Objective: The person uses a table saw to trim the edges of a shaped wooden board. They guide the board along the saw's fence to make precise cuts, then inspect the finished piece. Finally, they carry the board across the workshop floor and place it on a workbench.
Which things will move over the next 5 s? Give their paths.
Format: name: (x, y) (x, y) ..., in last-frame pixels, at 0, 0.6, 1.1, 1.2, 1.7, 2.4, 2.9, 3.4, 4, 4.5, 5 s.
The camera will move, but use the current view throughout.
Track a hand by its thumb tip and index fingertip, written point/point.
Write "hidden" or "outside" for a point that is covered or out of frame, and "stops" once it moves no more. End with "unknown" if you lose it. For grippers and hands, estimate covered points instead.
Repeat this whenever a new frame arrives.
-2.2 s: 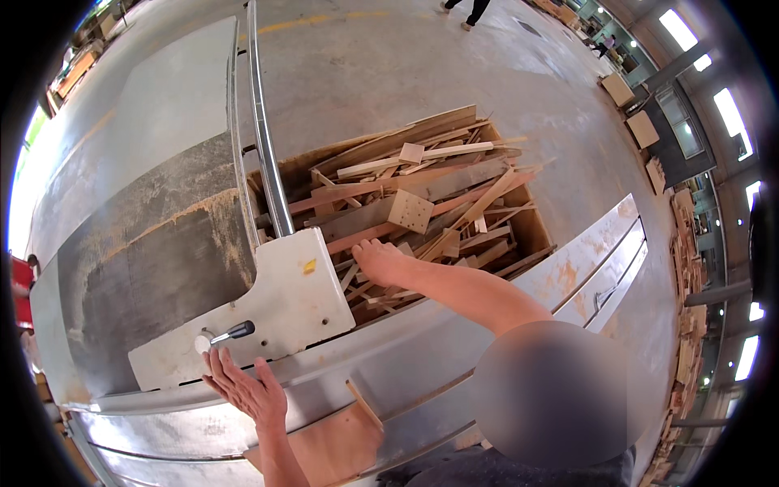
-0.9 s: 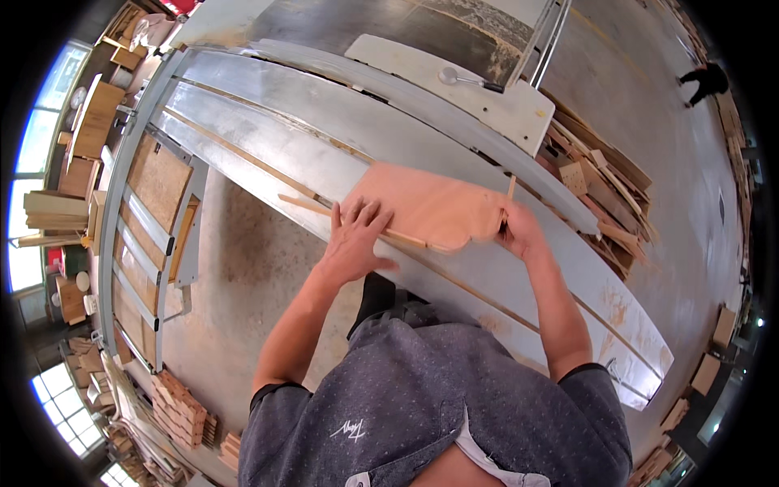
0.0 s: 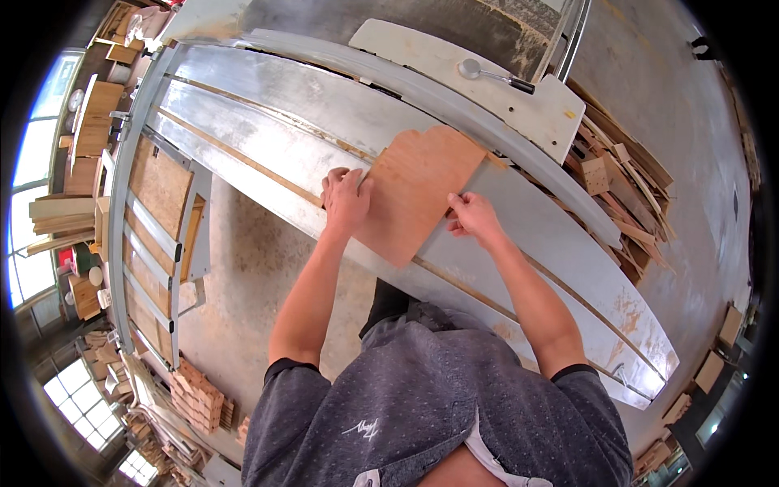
shaped wooden board with edge strips: (414, 192) (405, 184) (380, 167) (374, 163) (364, 156) (345, 146) (337, 142) (334, 140) (326, 137) (314, 133) (304, 131)
saw's sliding metal table with crosscut fence: (383, 189) (375, 188) (368, 184) (365, 182) (359, 176) (345, 170) (339, 167) (340, 168) (345, 163) (352, 161) (363, 157)
left hand: (367, 185)/(356, 173) (372, 230)/(376, 235) (343, 212)/(344, 222) (336, 208)/(337, 218) (329, 203)/(328, 214) (315, 192)/(313, 203) (309, 187)/(307, 197) (293, 212)/(302, 222) (303, 216)/(316, 224) (327, 228)/(335, 234) (350, 242)/(352, 247)
right hand: (451, 194)/(452, 208) (448, 172)/(449, 187) (423, 154)/(424, 174) (417, 151)/(418, 173) (405, 142)/(407, 165) (382, 132)/(387, 152) (374, 128)/(381, 148) (373, 125)/(378, 148) (366, 118)/(371, 134) (353, 110)/(360, 125) (335, 111)/(344, 119)

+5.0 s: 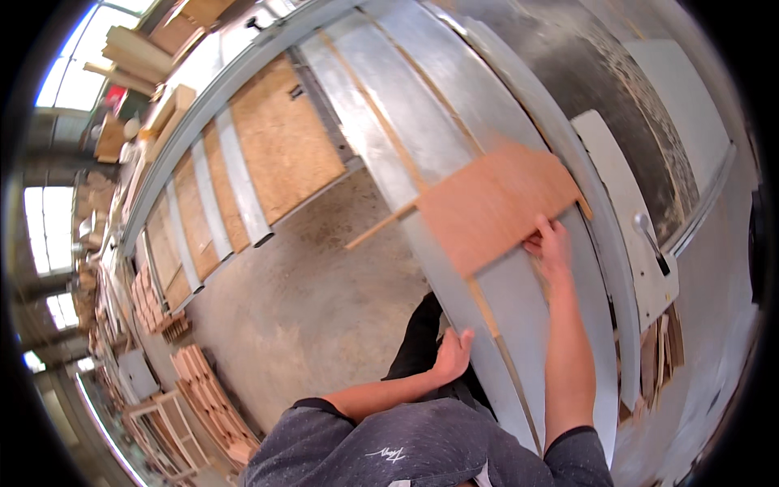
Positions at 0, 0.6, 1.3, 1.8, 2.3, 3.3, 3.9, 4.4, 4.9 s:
shaped wooden board with edge strips: (494, 206) (506, 215) (470, 178) (457, 170) (432, 125) (371, 34) (366, 24) (368, 24) (371, 22)
saw's sliding metal table with crosscut fence: (499, 237) (485, 206) (477, 191) (476, 213) (480, 228) (430, 138) (431, 141) (431, 153) (428, 154)
left hand: (469, 332)/(460, 329) (388, 256)/(396, 252) (255, 82)/(238, 68) (245, 76)/(242, 69) (245, 80)/(242, 70) (254, 81)/(243, 66) (339, 67)/(322, 41) (340, 65)/(323, 41) (330, 32)/(324, 9)
right hand: (539, 215)/(534, 221) (548, 223)/(543, 225) (511, 178)/(510, 176) (502, 167)/(502, 170) (472, 119)/(475, 124) (397, 29)/(401, 42) (394, 24)/(395, 37) (385, 31)/(385, 45) (379, 30)/(375, 43)

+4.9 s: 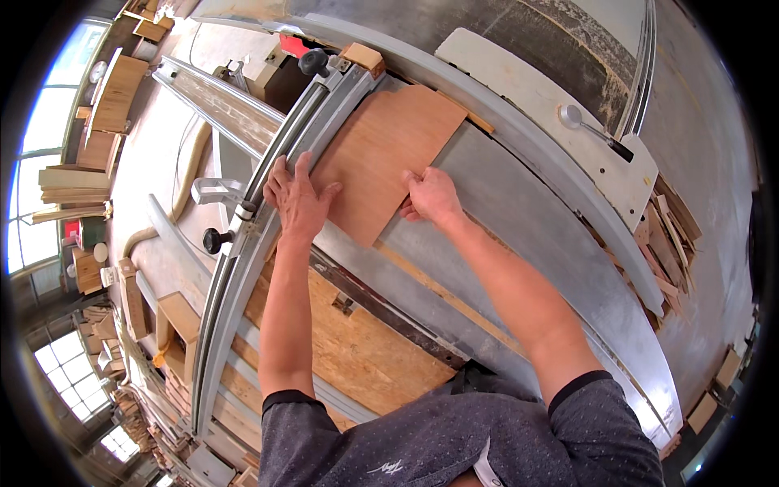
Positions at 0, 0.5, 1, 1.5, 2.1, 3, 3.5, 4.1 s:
left hand: (332, 190)/(302, 154) (350, 200)/(324, 161) unknown

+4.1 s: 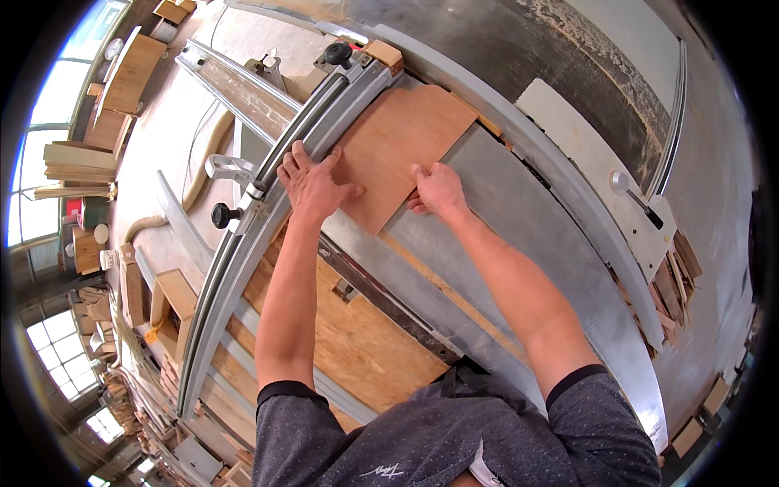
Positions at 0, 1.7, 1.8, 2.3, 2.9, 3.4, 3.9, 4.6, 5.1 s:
shaped wooden board with edge strips: (396, 152) (588, 283) (591, 295) (609, 354) (617, 360) (616, 353) (604, 348) (589, 336) (583, 313)
saw's sliding metal table with crosscut fence: (502, 286) (619, 399) stops
left hand: (357, 192)/(336, 150) (484, 358)/(498, 338) (492, 370)/(509, 355) (521, 415)/(539, 405) (538, 428)/(562, 415) (542, 420)/(565, 410) (529, 417)/(557, 405) (505, 399)/(541, 379) (504, 384)/(540, 363)
right hand: (416, 167)/(418, 185) (598, 267)/(566, 240) (607, 272)/(573, 242) (644, 302)/(628, 281) (655, 297)/(650, 292) (653, 299)/(649, 288) (639, 294)/(620, 278) (608, 302)/(587, 275) (586, 275)/(565, 260)

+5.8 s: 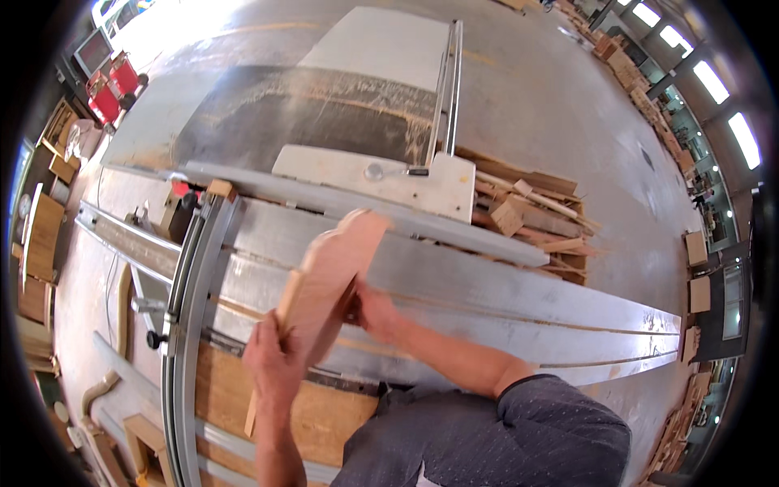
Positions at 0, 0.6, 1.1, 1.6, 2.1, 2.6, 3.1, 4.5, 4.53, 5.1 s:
shaped wooden board with edge strips: (329, 282) (285, 276) (258, 261) (254, 253) (255, 253) (255, 251) (250, 254) stops
saw's sliding metal table with crosscut fence: (444, 314) (444, 314) (444, 314) (444, 314) (361, 308) (361, 311) (363, 312) (366, 314) (366, 314) (355, 313)
left hand: (294, 333)/(275, 312) (294, 315)/(263, 288) (277, 312)/(254, 278) (274, 301)/(250, 270) (238, 274)/(212, 248) (240, 280)/(214, 260) (250, 300)/(220, 296) (230, 323)/(219, 275) stops
right hand: (356, 277)/(339, 288) (309, 279)/(309, 286) (286, 254)/(294, 269) (276, 256)/(294, 265) (274, 256)/(281, 272) (272, 256)/(276, 275) (268, 260)/(272, 277) (270, 252)/(273, 275) stops

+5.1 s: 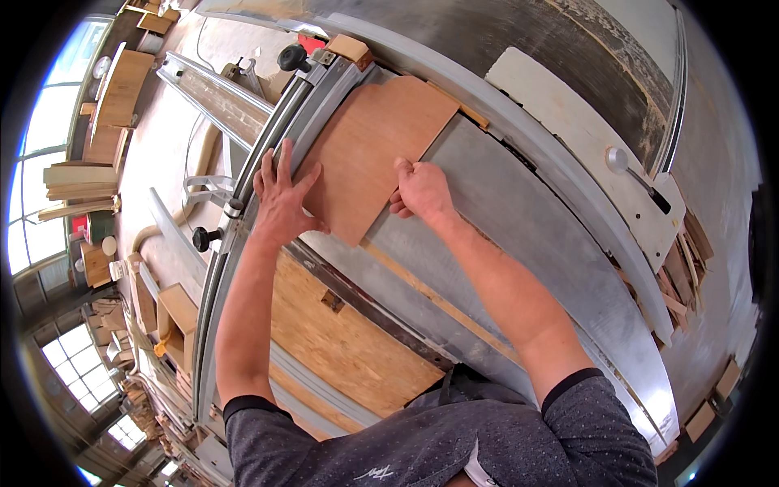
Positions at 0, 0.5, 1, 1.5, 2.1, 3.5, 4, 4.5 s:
shaped wooden board with edge strips: (372, 152) (370, 148) (370, 142) (367, 138) (366, 135) (359, 129) (355, 128) (353, 127)
saw's sliding metal table with crosscut fence: (484, 290) (478, 277) (474, 263) (468, 254) (468, 250) (460, 242) (455, 239) (453, 235)
left hand: (319, 231)/(319, 169) (318, 225)/(318, 163) (316, 217)/(315, 158) (315, 214)/(315, 153) (319, 201)/(315, 147) (326, 157)/(307, 125) stops
right hand: (402, 159)/(399, 189) (397, 152)/(397, 178) (396, 144)/(395, 169) (396, 140)/(396, 165) (394, 136)/(393, 161) (383, 128)/(383, 154) (380, 127)/(380, 151) (375, 126)/(377, 150)

